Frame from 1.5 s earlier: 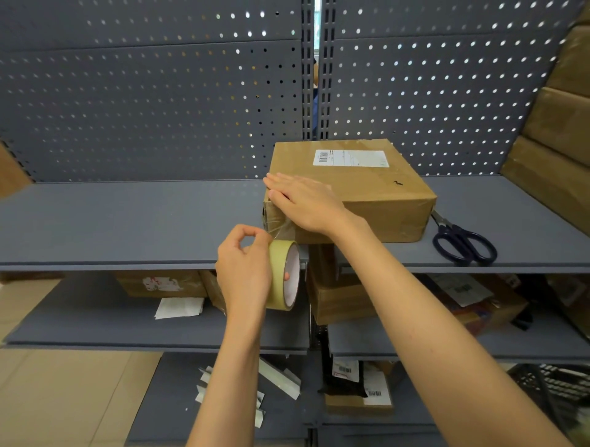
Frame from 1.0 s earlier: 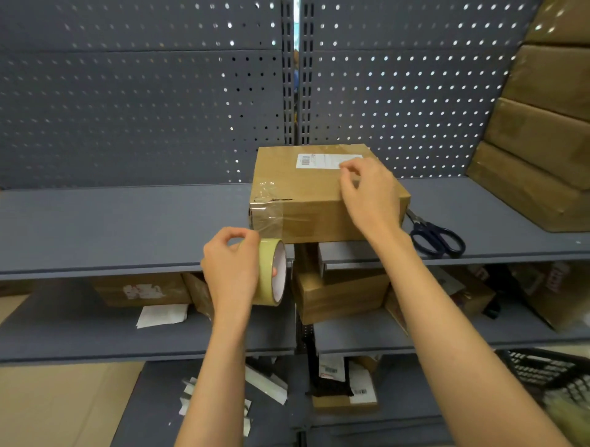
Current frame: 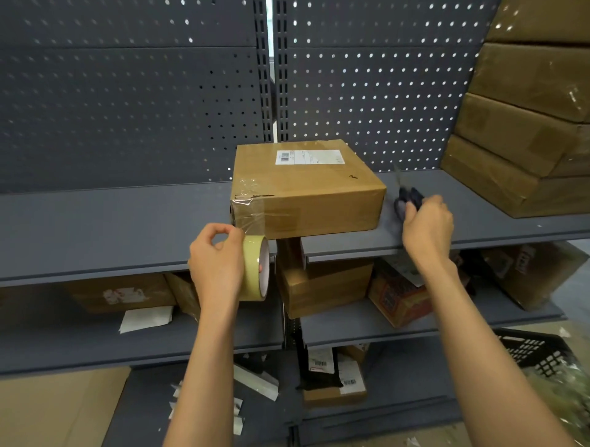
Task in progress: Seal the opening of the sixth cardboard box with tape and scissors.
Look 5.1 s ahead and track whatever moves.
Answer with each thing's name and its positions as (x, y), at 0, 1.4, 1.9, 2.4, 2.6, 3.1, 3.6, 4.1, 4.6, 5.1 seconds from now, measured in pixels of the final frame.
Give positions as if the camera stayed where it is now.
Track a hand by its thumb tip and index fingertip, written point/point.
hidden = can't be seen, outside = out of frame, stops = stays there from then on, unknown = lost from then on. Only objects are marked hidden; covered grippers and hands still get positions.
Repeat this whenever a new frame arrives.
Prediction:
roll of clear yellowish tape: (253, 268) (252, 269) (251, 270) (249, 273) (249, 276) (247, 279) (252, 272) (303, 263) (310, 261) (296, 260)
scissors with dark blue handles: (407, 198) (293, 239) (294, 238) (293, 244) (293, 241) (286, 254) (310, 179) (408, 216) (405, 223) (402, 230)
left hand: (234, 227)/(239, 227) (232, 229)/(240, 230) (234, 227)/(242, 229) (230, 235)/(238, 236) (231, 237)/(238, 238) (228, 238)/(234, 239) (231, 227)/(239, 230) (291, 217)/(297, 220) (296, 217)/(304, 219) (283, 212)/(288, 219)
right hand: (413, 200)/(426, 202) (286, 256)/(305, 243) (290, 256)/(309, 244) (286, 262)/(306, 249) (287, 262)/(307, 243) (276, 278)/(296, 251) (304, 193)/(317, 185) (411, 223)/(422, 227) (370, 194)/(365, 192) (287, 210)/(279, 208)

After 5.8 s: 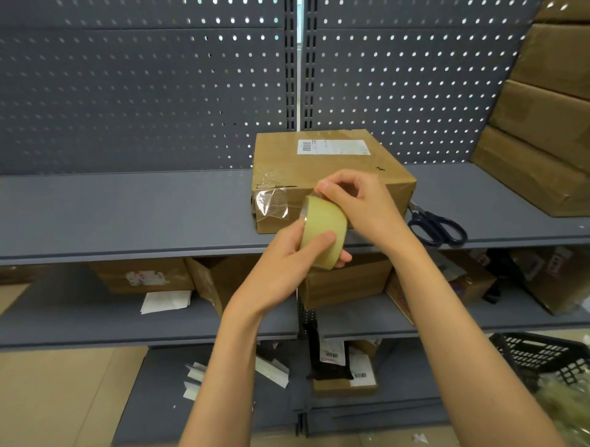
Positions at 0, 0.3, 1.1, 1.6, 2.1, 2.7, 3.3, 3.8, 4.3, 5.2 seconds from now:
roll of clear yellowish tape: (324, 232) (322, 229) (304, 250) (302, 250) (299, 248) (295, 248) (297, 280) (287, 277) stops
left hand: (331, 232)/(340, 225) (324, 228)/(339, 224) (306, 220)/(320, 234) (301, 205)/(322, 228) (295, 206)/(315, 230) (307, 221)/(313, 227) (307, 241)/(311, 255) (289, 237)/(276, 230) (275, 241)/(279, 238) (273, 236)/(279, 238)
right hand: (317, 183)/(310, 190) (324, 178)/(318, 187) (304, 155)/(301, 165) (283, 137)/(281, 146) (277, 162)/(275, 137) (278, 177)/(269, 166) (277, 178)/(269, 166) (277, 178)/(269, 166) (278, 177)/(269, 173) (399, 153)/(394, 144)

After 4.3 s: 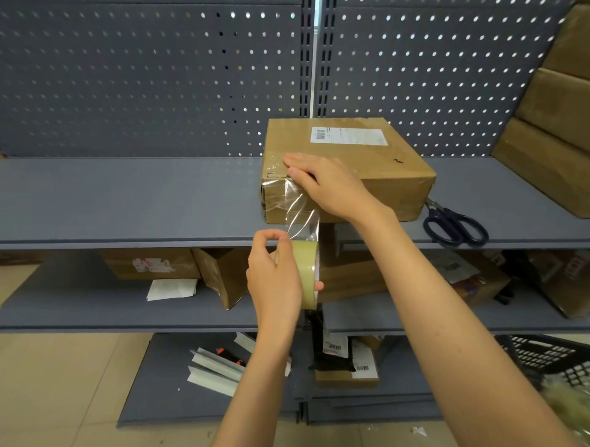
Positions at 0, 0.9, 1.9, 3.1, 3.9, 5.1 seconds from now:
scissors with dark blue handles: (451, 224) (451, 224) (454, 155) (350, 245) (348, 252) (442, 208)
right hand: (291, 167)/(281, 162) (423, 144)/(416, 135) (449, 163)/(461, 161) (344, 266)/(360, 247) (344, 268)/(362, 258) (453, 215)/(466, 214)

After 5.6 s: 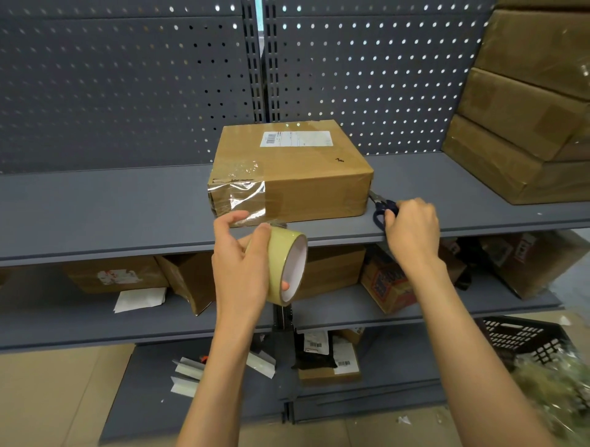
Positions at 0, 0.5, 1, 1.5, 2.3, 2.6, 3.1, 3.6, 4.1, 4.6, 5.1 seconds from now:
roll of clear yellowish tape: (281, 265) (206, 194) (134, 203) (130, 201) stops
scissors with dark blue handles: (385, 208) (406, 217) stops
left hand: (264, 222)/(252, 208) (202, 172)/(187, 145) (162, 205)/(156, 184) (176, 179)/(173, 156) (216, 173)/(222, 152) (240, 194)/(245, 167) (241, 211)/(239, 162) (245, 199)/(238, 163) (238, 190)/(225, 157) (214, 160)/(223, 176) (230, 165)/(233, 177)
right hand: (392, 207)/(399, 211) (355, 150)/(353, 145) (249, 149)/(254, 153) (251, 149)/(252, 169) (247, 159)/(248, 152) (242, 188)/(254, 165) (261, 219)/(252, 163) (231, 178)/(236, 152) (247, 178)/(256, 159) (344, 149)/(370, 138) (348, 156)/(354, 164)

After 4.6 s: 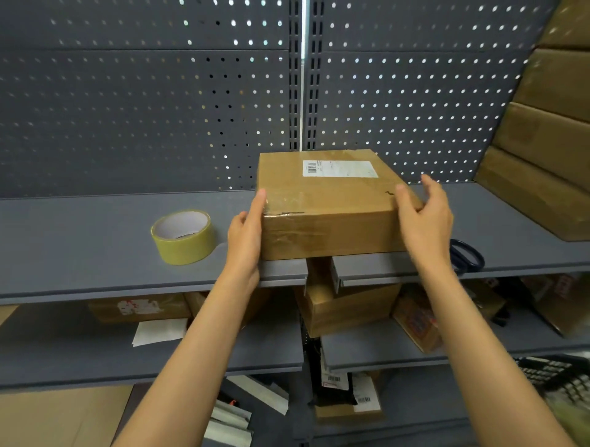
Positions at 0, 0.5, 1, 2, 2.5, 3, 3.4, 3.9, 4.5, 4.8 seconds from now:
cardboard box with white label: (336, 201) (336, 201) (325, 175) (318, 112) (309, 122) (332, 92) (329, 155) (327, 202) stops
left hand: (263, 192)/(264, 207) (277, 197)/(274, 207) (250, 180)/(256, 181) (286, 182)/(259, 155) (218, 147)/(215, 147) (298, 166)/(270, 143) (253, 171)/(262, 167) (257, 199)/(274, 203) (256, 193)/(269, 199) (237, 190)/(235, 173)
right hand: (400, 184)/(423, 171) (401, 190)/(402, 197) (391, 180)/(389, 181) (380, 160)/(411, 165) (402, 168)/(385, 164) (358, 167)/(411, 160) (410, 173)/(411, 168) (397, 196)/(395, 197) (392, 191)/(392, 196) (392, 185)/(412, 176)

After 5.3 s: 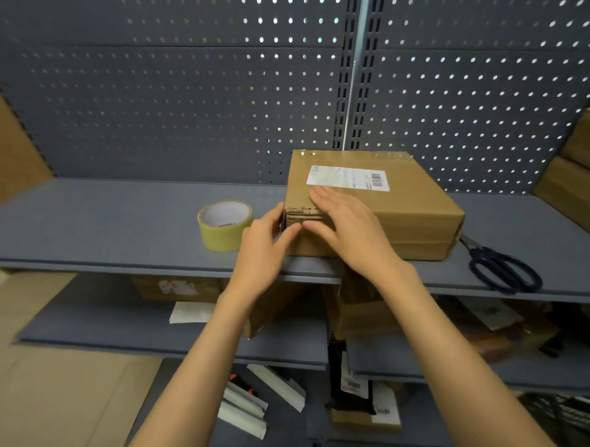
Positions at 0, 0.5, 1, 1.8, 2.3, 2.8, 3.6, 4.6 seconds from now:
roll of clear yellowish tape: (225, 225) (225, 225) (225, 225) (233, 222) (245, 180) (272, 207) (286, 234) (290, 272)
left hand: (301, 222)/(297, 202) (295, 212)/(293, 203) (289, 219)/(288, 209) (251, 229)/(235, 217) (258, 177)/(248, 191) (285, 201)/(294, 201) (299, 235)/(304, 224) (295, 235)/(307, 247)
right hand: (303, 217)/(309, 180) (305, 215)/(308, 192) (306, 218)/(306, 200) (322, 209)/(315, 200) (298, 175)/(288, 156) (284, 175)/(268, 144) (292, 185)/(292, 188) (302, 186)/(302, 195)

